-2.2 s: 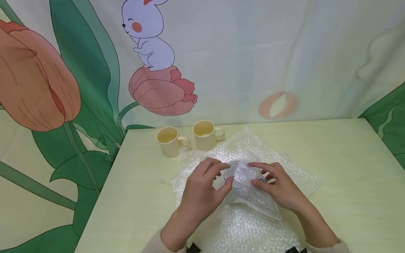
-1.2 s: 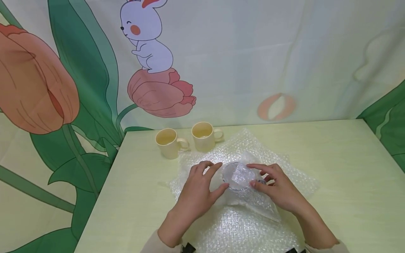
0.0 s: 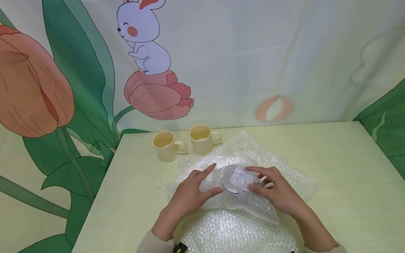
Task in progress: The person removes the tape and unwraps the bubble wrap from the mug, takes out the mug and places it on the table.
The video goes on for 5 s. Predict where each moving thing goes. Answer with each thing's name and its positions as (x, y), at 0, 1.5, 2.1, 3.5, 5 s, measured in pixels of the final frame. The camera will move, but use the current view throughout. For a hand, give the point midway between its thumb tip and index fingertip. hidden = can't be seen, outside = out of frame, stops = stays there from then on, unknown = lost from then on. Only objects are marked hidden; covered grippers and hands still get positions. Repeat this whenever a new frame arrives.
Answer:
left hand: (213, 171) (225, 173) stops
right hand: (237, 173) (238, 173) (237, 176) (251, 166) (247, 172)

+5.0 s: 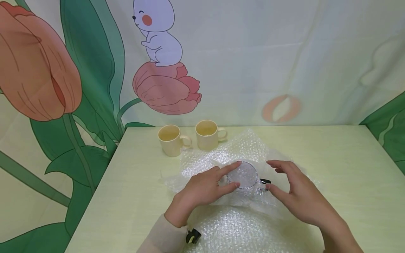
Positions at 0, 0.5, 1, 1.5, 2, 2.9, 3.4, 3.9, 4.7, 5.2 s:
right hand: (254, 168) (259, 169) (255, 175) (257, 177) (259, 178) (262, 179) (267, 178) (270, 178) (267, 180) (258, 192)

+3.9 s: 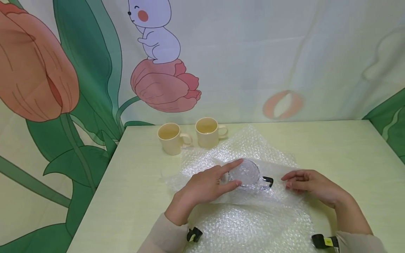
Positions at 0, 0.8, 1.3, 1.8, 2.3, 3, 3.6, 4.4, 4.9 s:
clear bubble wrap sheet: (244, 188) (243, 187) (243, 186) (242, 187) (243, 187) (243, 188) (243, 192) (243, 194) (244, 197)
left hand: (233, 167) (232, 166) (231, 164) (224, 157) (220, 155) (220, 158) (216, 163) (217, 187) (222, 199)
right hand: (272, 175) (269, 178) (260, 190) (259, 192) (258, 192) (259, 197) (256, 196) (259, 194) (258, 192)

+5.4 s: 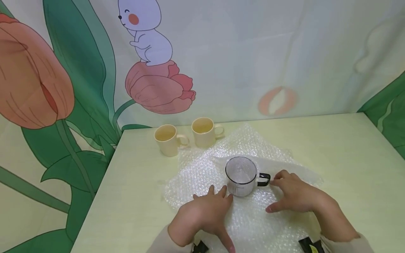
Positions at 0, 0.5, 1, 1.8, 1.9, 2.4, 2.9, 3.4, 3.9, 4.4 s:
left hand: (226, 209) (232, 221) (249, 227) (259, 233) stops
right hand: (256, 190) (256, 189) (256, 189) (256, 188) (256, 188) (256, 181) (257, 173) (256, 169) (256, 168) (260, 161)

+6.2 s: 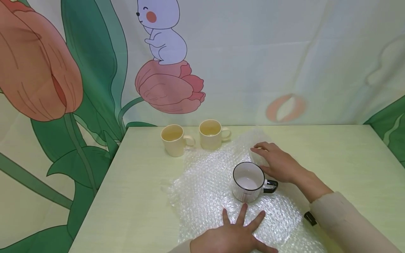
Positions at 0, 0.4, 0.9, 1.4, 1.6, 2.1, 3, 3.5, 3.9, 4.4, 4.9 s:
right hand: (245, 154) (243, 156) (239, 158) (237, 159) (236, 158) (233, 158) (231, 156) (231, 156) (231, 154) stops

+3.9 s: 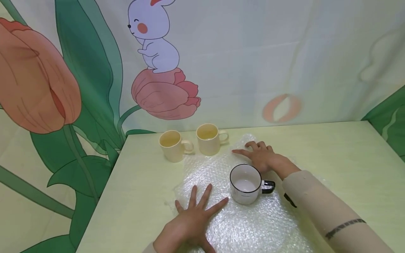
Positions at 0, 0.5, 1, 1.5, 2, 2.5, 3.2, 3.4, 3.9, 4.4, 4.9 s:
right hand: (229, 156) (229, 155) (229, 155) (234, 155) (246, 162) (253, 172) (251, 173) (251, 173) (255, 168) (256, 167) (251, 175)

